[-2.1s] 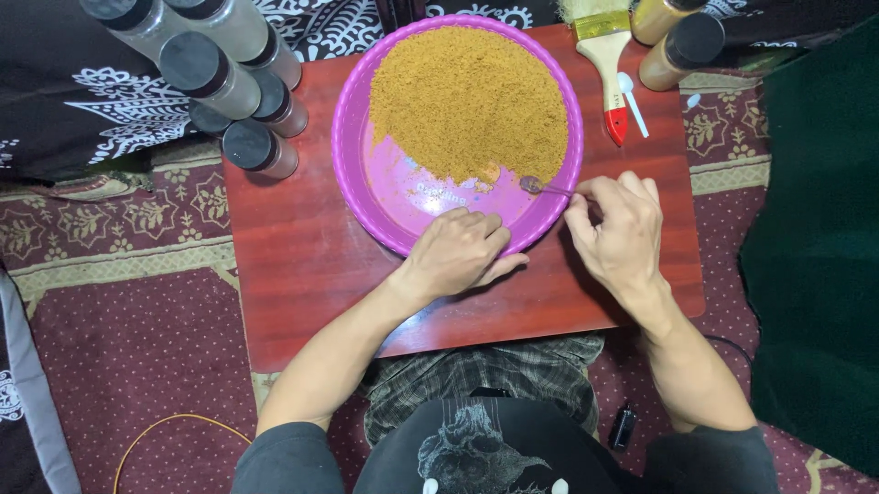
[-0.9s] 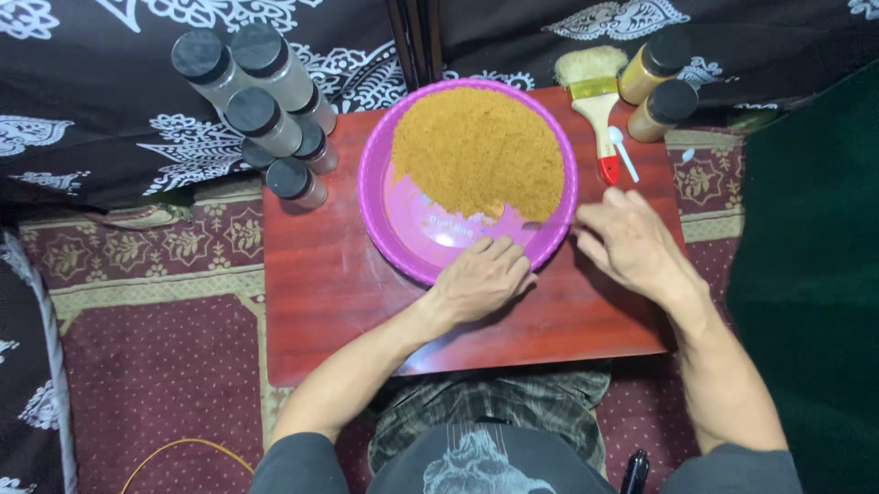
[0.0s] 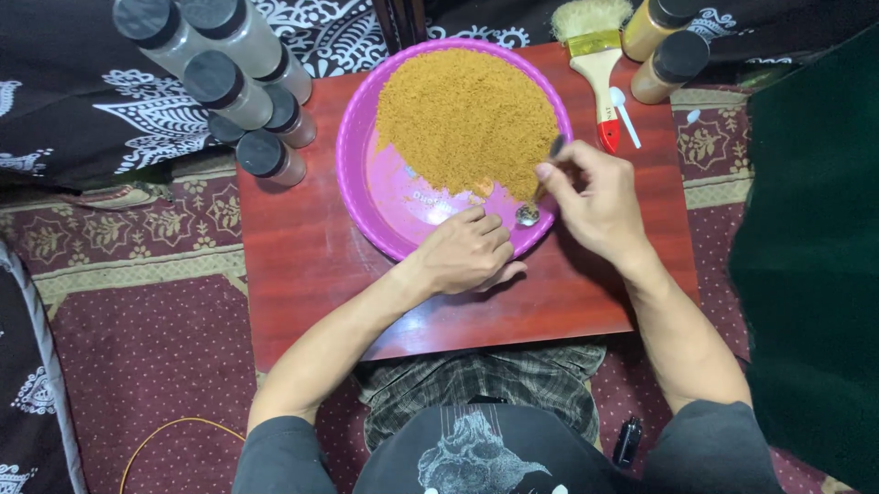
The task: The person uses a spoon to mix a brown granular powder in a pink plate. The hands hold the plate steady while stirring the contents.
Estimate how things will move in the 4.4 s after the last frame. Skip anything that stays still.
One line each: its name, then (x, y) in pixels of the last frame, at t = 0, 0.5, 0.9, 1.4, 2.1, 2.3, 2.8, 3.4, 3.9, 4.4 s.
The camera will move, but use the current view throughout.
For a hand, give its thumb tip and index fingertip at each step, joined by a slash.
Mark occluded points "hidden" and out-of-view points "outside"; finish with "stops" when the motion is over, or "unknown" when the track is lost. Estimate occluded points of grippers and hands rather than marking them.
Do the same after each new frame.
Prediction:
small metal spoon: (541, 188) (515, 202) (539, 179) (538, 179) (537, 180) (534, 184) (539, 173) (534, 170) (523, 168) (546, 178)
right hand: (537, 171)/(543, 170) (513, 193)/(518, 195) (535, 173)/(542, 174) (536, 169)/(545, 171) (534, 170)/(542, 170) (532, 175)/(540, 174) (536, 161)/(551, 162) (534, 158)/(548, 159) (522, 156)/(538, 159) (548, 166)/(561, 167)

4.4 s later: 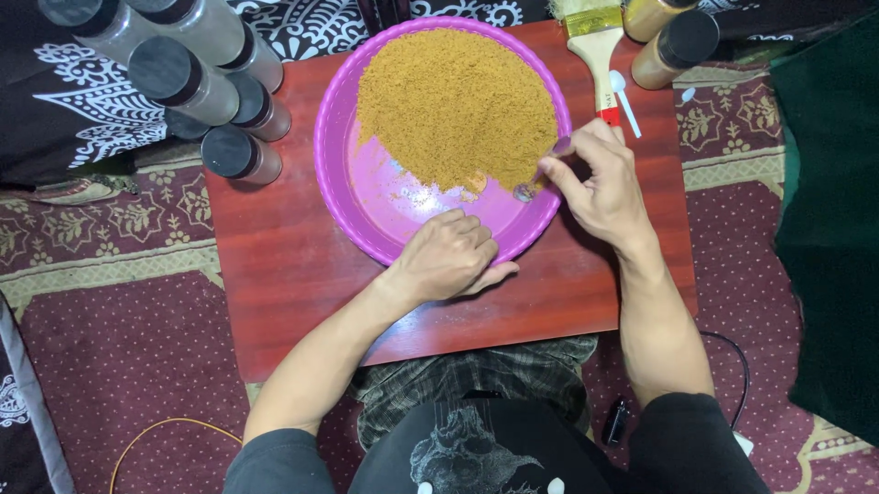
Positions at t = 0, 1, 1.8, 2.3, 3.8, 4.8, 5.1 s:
small metal spoon: (540, 173) (534, 156) (557, 132) (557, 156) (568, 126) (582, 96) (584, 100)
left hand: (516, 262)/(486, 253) (517, 264)/(485, 253) (519, 266)/(477, 258) (519, 266)/(477, 257) (554, 228)/(536, 226) stops
right hand: (542, 161)/(555, 161) (538, 141)/(549, 145) (569, 112)/(577, 124) (564, 136)/(573, 144) (580, 103)/(578, 107) (604, 79)/(602, 87) (608, 82)/(606, 93)

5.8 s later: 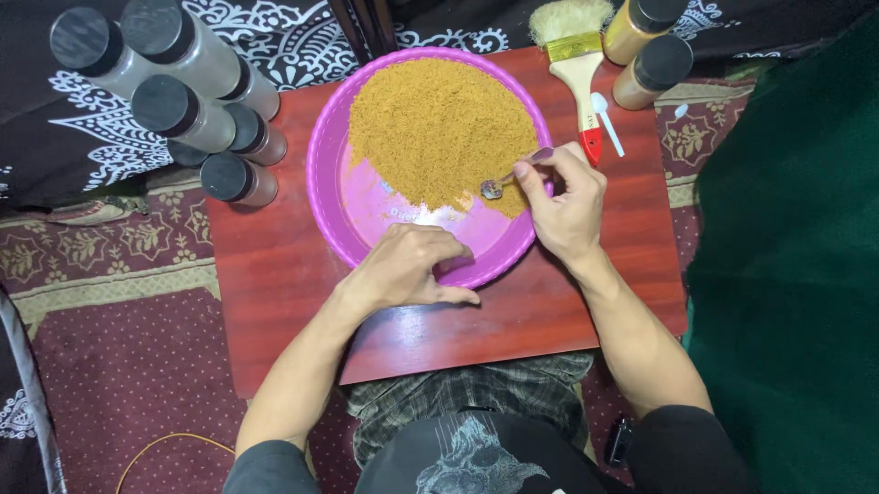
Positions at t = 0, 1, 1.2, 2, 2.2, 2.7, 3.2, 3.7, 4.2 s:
small metal spoon: (512, 176) (499, 189) (501, 185) (494, 178) (473, 199) (476, 188) (474, 171) (467, 167) (474, 169)
left hand: (475, 298)/(469, 259) (467, 298)/(461, 265) (467, 298)/(462, 267) (465, 298)/(452, 273) (465, 297)/(445, 275) stops
right hand: (517, 163)/(524, 164) (502, 174)/(510, 179) (502, 172)/(512, 176) (497, 166)/(508, 170) (472, 188)/(483, 191) (479, 175)/(491, 177) (472, 163)/(486, 159) (467, 158)/(479, 156) (473, 158)/(489, 160)

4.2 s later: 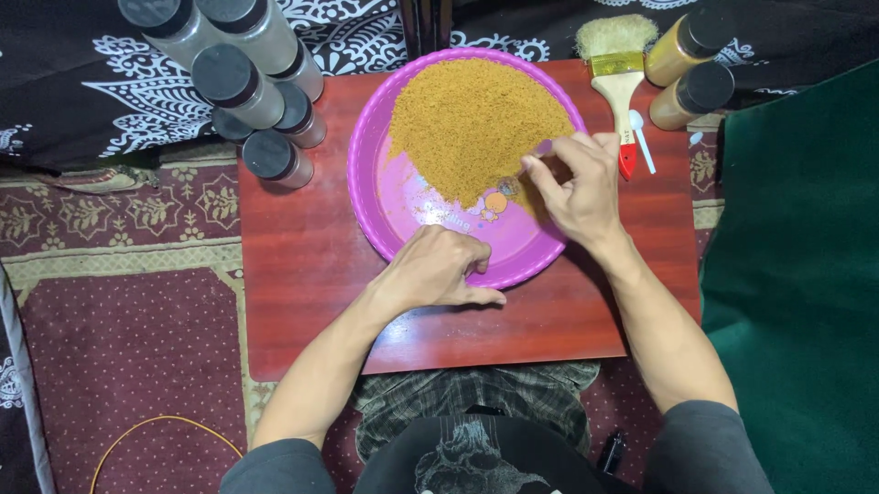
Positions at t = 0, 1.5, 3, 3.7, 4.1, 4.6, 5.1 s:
small metal spoon: (522, 172) (527, 159) (545, 160) (546, 183) (538, 185) (548, 185) (528, 187)
right hand: (523, 161)/(538, 164) (533, 145)/(544, 146) (551, 143)/(560, 147) (553, 169)/(563, 170) (544, 173)/(554, 174) (557, 174)/(567, 175) (529, 172)/(542, 168)

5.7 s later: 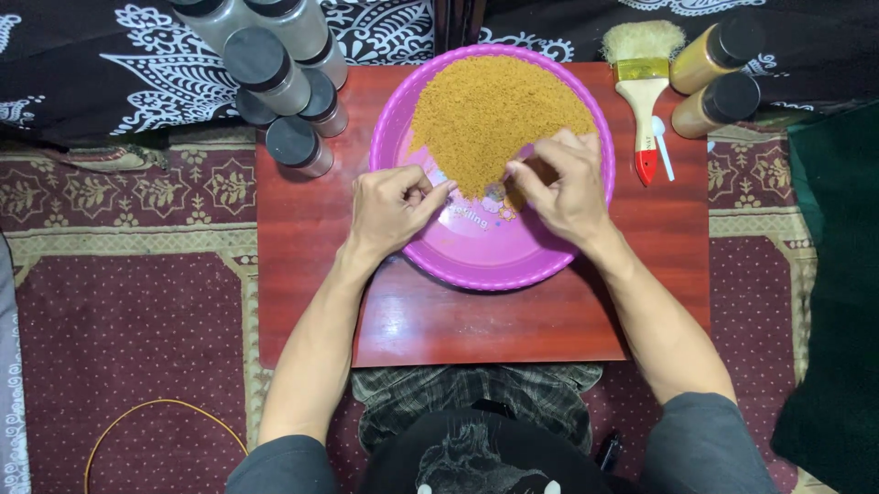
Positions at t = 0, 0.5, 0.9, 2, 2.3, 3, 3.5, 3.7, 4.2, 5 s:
small metal spoon: (508, 174) (525, 174) (535, 166) (542, 175) (539, 159) (550, 160) (550, 146) (539, 147) (541, 137) (560, 119)
right hand: (507, 166)/(525, 171) (534, 162)/(546, 161) (543, 156)/(556, 155) (545, 163)/(561, 164) (540, 148)/(554, 150) (559, 148)/(568, 145) (560, 134)/(568, 136) (545, 135)/(556, 133) (546, 123)/(554, 121) (569, 104)/(577, 105)

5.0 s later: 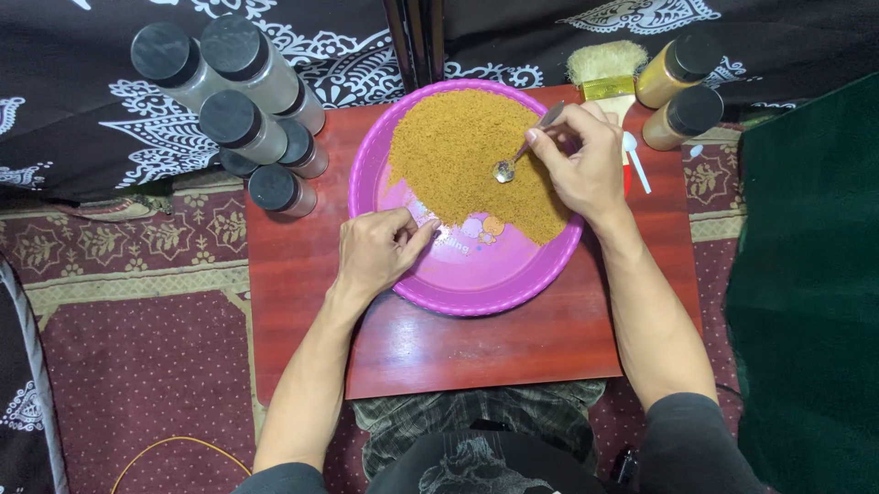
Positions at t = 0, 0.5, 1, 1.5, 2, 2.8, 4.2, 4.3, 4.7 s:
small metal spoon: (525, 147) (534, 136) (519, 143) (517, 154) (460, 213) (495, 195) (512, 197) (518, 191) (521, 182)
right hand: (532, 132)/(540, 132) (540, 118)/(548, 117) (526, 127)/(533, 126) (522, 137)/(531, 134) (459, 209)/(464, 203) (498, 186)/(506, 180) (511, 189)/(522, 180) (523, 181)/(530, 173) (525, 174)/(535, 168)

